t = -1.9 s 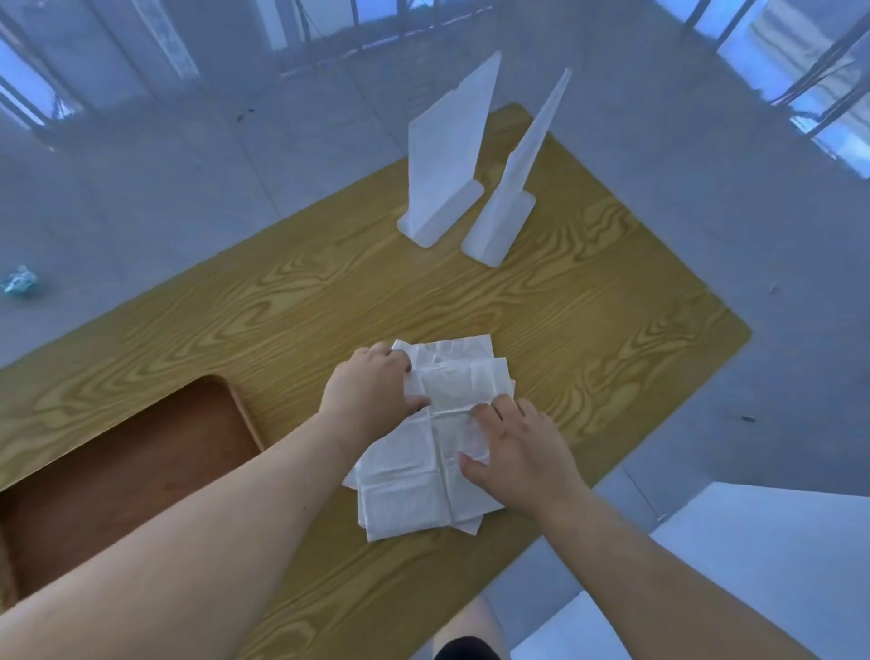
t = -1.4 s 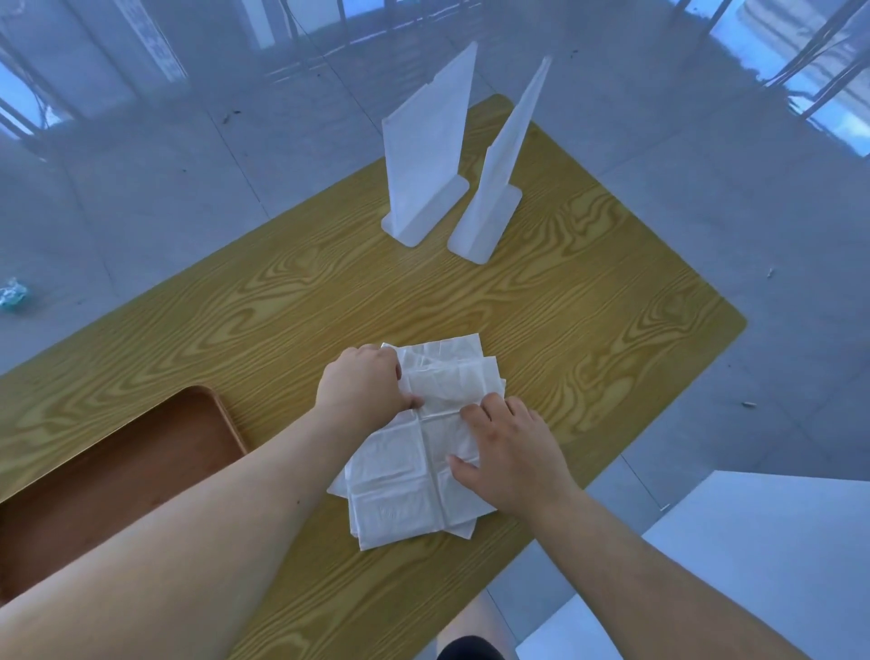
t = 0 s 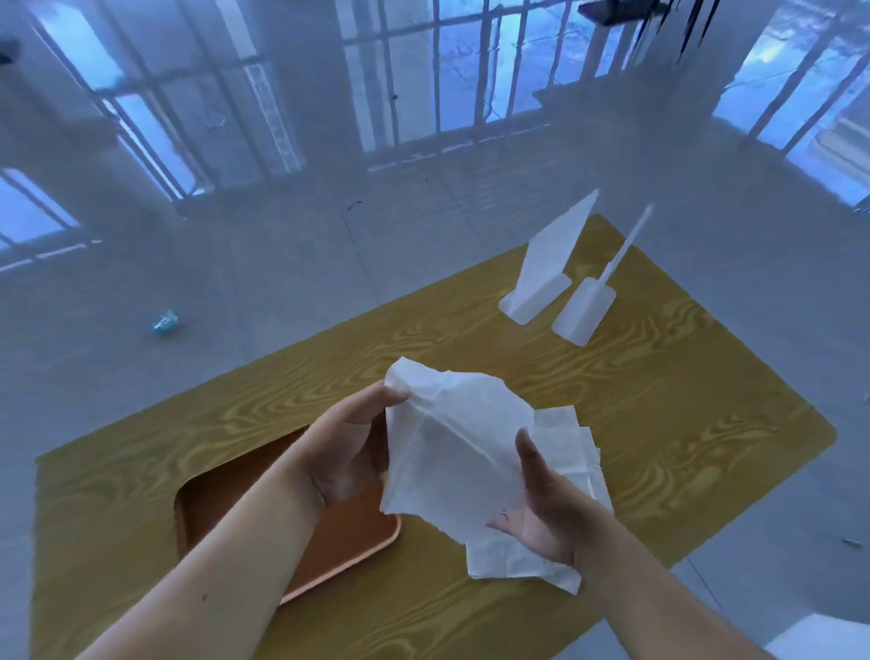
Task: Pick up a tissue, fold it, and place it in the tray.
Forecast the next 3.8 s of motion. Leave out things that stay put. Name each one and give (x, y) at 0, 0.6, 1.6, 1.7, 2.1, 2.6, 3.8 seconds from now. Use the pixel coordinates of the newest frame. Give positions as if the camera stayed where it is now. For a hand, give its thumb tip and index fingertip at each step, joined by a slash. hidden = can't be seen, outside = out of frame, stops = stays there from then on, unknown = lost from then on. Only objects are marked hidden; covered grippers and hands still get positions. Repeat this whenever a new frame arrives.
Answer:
white paper tissue: (455, 446) (332, 457) (311, 439) (294, 442) (303, 461) (272, 448) (257, 488)
left hand: (414, 392)/(441, 398) (274, 425)/(269, 433) (300, 404)/(311, 378) (291, 402)/(304, 373) (219, 397)/(191, 393) (275, 469)/(256, 422) (209, 470)/(252, 470)
right hand: (511, 428)/(470, 438) (375, 429)/(359, 418) (356, 454)/(361, 423) (345, 459)/(348, 457) (300, 452)/(299, 433) (278, 441)/(284, 372) (284, 455)/(268, 464)

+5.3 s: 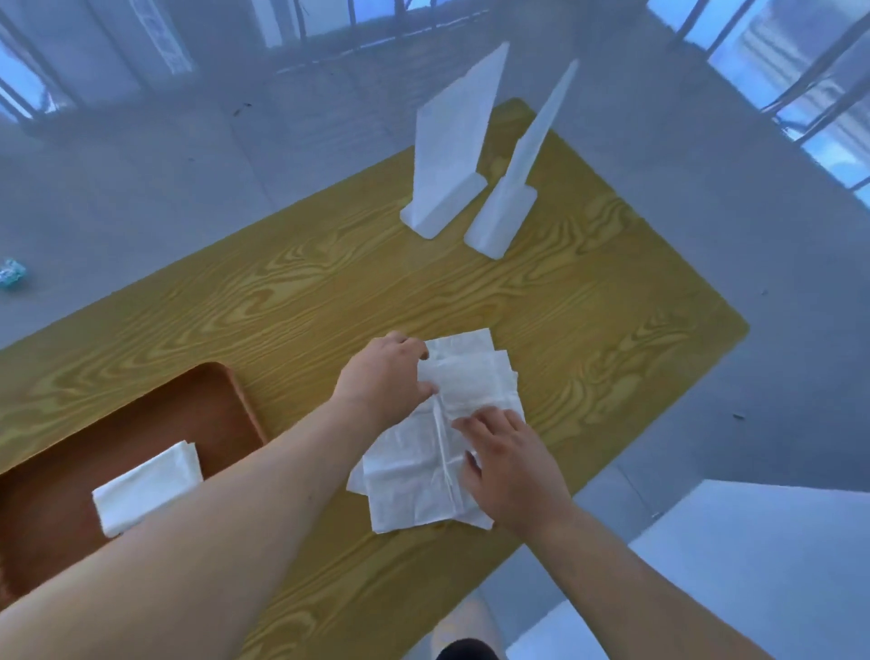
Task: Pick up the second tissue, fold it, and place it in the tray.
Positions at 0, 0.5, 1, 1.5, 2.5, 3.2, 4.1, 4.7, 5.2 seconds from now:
white paper tissue: (438, 438) (438, 436) (361, 383) (170, 376) (95, 382) (90, 391) (104, 396) (74, 406) (63, 442)
left hand: (438, 382)/(423, 351) (445, 381)/(429, 378) (325, 314)/(357, 320) (109, 383)/(77, 314) outside/(1, 359) outside/(8, 356) (78, 435)/(59, 391) (32, 394)/(62, 383) outside/(17, 432)
right hand: (471, 458)/(460, 428) (475, 452)/(466, 420) (430, 351)/(421, 358) (216, 350)/(271, 261) (184, 324)/(197, 343) (142, 383)/(127, 379) (119, 379)/(118, 288) (82, 338)/(70, 343) (118, 402)/(59, 414)

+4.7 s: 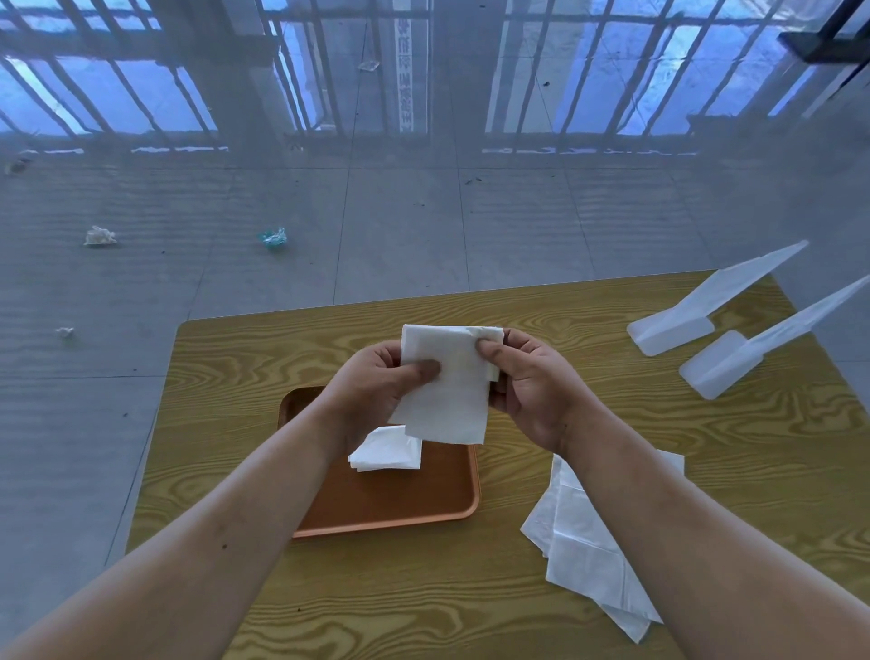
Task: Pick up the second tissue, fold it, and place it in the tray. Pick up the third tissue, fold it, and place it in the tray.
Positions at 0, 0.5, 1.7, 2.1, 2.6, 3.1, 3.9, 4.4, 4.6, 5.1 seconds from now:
white paper tissue: (446, 382) (417, 398) (386, 445) stops
white paper tissue: (593, 547) (593, 547) (593, 547) (593, 547) (593, 547) (618, 529) (633, 518) (571, 417) (502, 394) (445, 401)
left hand: (435, 365)/(440, 364) (371, 369)/(400, 380) (384, 480)/(380, 459) (543, 468)/(536, 440) (640, 491)/(624, 448) (636, 484)/(614, 462) (657, 481)/(642, 474) (563, 368)/(564, 380) (464, 347)/(464, 359) (383, 376)/(395, 380)
right hand: (476, 346)/(469, 345) (454, 389)/(432, 382) (407, 476)/(396, 452) (578, 497)/(575, 465) (663, 569)/(652, 529) (662, 561)/(650, 526) (679, 553)/(679, 516) (620, 433)/(575, 429) (531, 394)/(513, 388) (493, 388)/(477, 380)

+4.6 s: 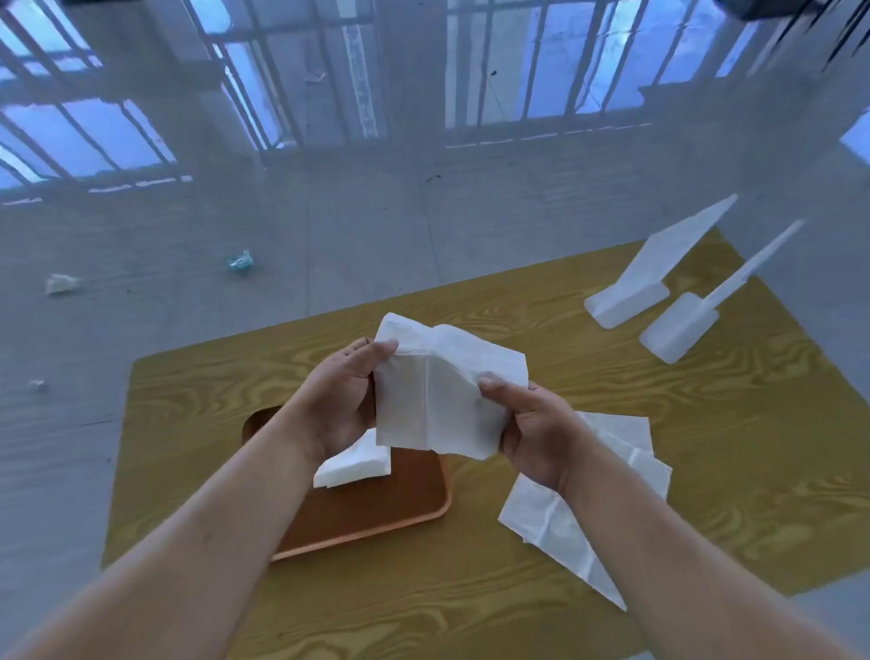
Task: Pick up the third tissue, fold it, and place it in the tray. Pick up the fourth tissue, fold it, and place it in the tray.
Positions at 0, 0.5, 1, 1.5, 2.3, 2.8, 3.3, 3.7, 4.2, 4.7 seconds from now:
white paper tissue: (446, 388) (392, 403) (392, 380) (397, 396) (391, 401) (364, 388) (362, 413) (341, 453) (348, 457) (351, 458)
left hand: (402, 346)/(407, 358) (329, 386)/(343, 389) (293, 322)/(357, 369) (350, 354)/(363, 347) (397, 434)/(389, 410) (346, 364)/(358, 359) (321, 404)/(348, 408) (320, 452)/(317, 439) (348, 483)/(351, 455) (532, 467)/(520, 447)
right hand: (477, 384)/(462, 380) (440, 383)/(424, 378) (480, 390)/(441, 397) (464, 386)/(459, 396) (411, 393)/(402, 337) (385, 388)/(378, 389) (398, 390)/(374, 397) (369, 444)/(363, 410) (370, 477)/(358, 449) (582, 492)/(582, 476)

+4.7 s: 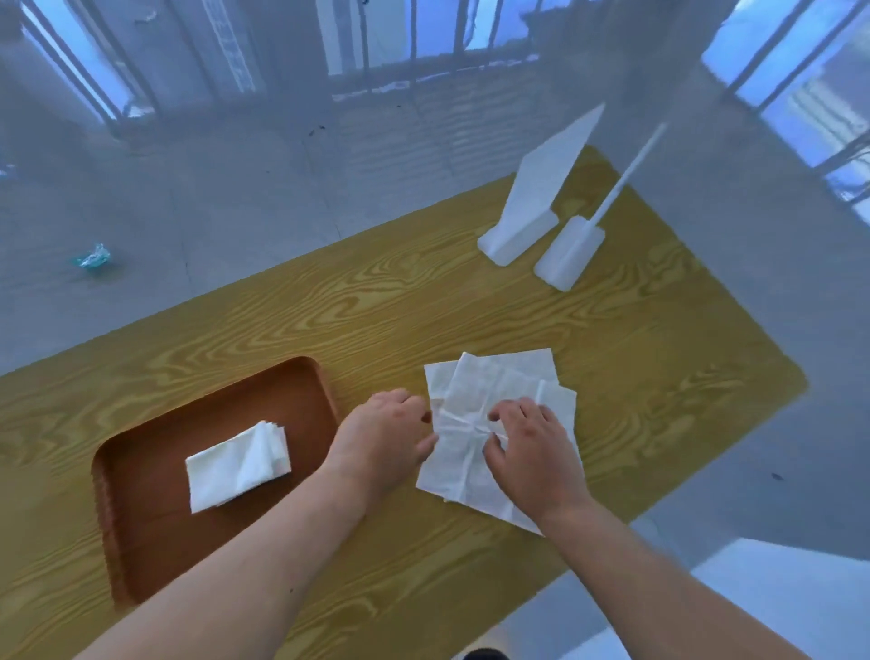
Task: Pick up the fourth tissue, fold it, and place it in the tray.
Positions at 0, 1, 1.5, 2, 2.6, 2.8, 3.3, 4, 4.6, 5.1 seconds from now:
white paper tissue: (496, 438) (496, 438) (496, 438) (496, 438) (496, 438) (496, 438) (496, 438) (500, 440) (434, 381) (247, 386)
left hand: (439, 426)/(427, 408) (471, 418)/(465, 416) (480, 427)/(477, 415) (478, 418)/(468, 420) (484, 421)/(480, 414) (478, 422)/(474, 398) (469, 391)/(446, 381) (467, 385)/(458, 388) (373, 323)/(399, 329) (164, 336)/(215, 348)
right hand: (494, 439)/(493, 422) (554, 450)/(554, 456) (542, 450)/(540, 443) (540, 447)/(540, 452) (518, 453)/(525, 415) (502, 445)/(506, 415) (495, 452)/(508, 397) (495, 453)/(506, 402) (483, 365)/(465, 363) (307, 350)/(305, 306)

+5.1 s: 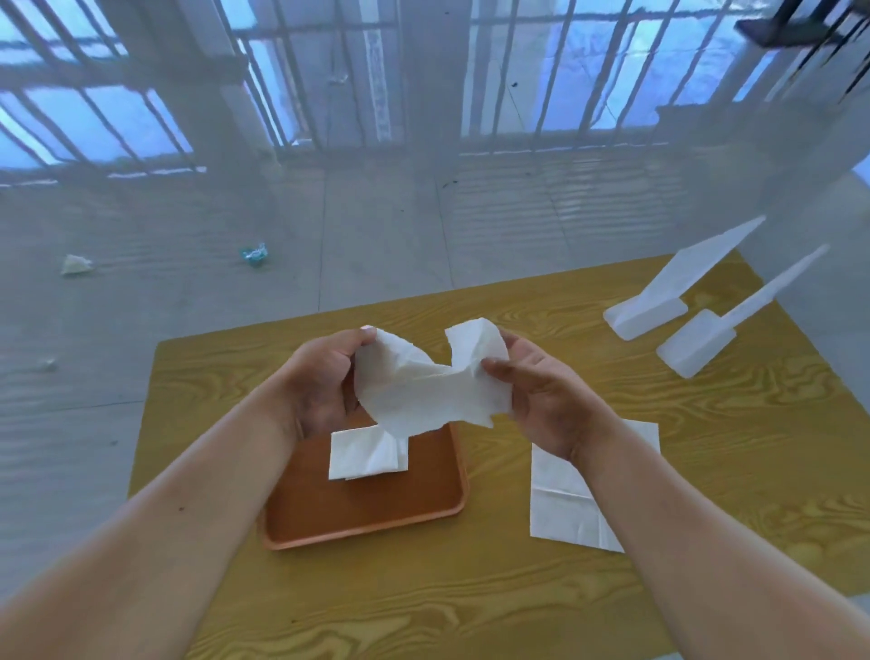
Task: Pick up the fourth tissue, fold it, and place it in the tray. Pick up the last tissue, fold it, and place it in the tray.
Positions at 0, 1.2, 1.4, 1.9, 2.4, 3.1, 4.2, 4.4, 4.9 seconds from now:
white paper tissue: (428, 386) (424, 381) (422, 385) (414, 382) (419, 393) (418, 390) (358, 431) (363, 444) (391, 439)
left hand: (375, 333)/(396, 351) (373, 365)/(373, 347) (376, 363)/(371, 367) (385, 343)/(399, 354) (406, 385)/(411, 378) (375, 345)/(404, 355) (341, 439)/(334, 414) (349, 452)/(335, 422) (388, 460)/(380, 444)
right hand: (482, 370)/(474, 335) (481, 382)/(475, 349) (485, 371)/(486, 373) (397, 439)/(421, 343) (430, 356)/(415, 364) (449, 367)/(420, 358) (390, 431)/(382, 399) (393, 442)/(390, 409) (407, 465)/(398, 429)

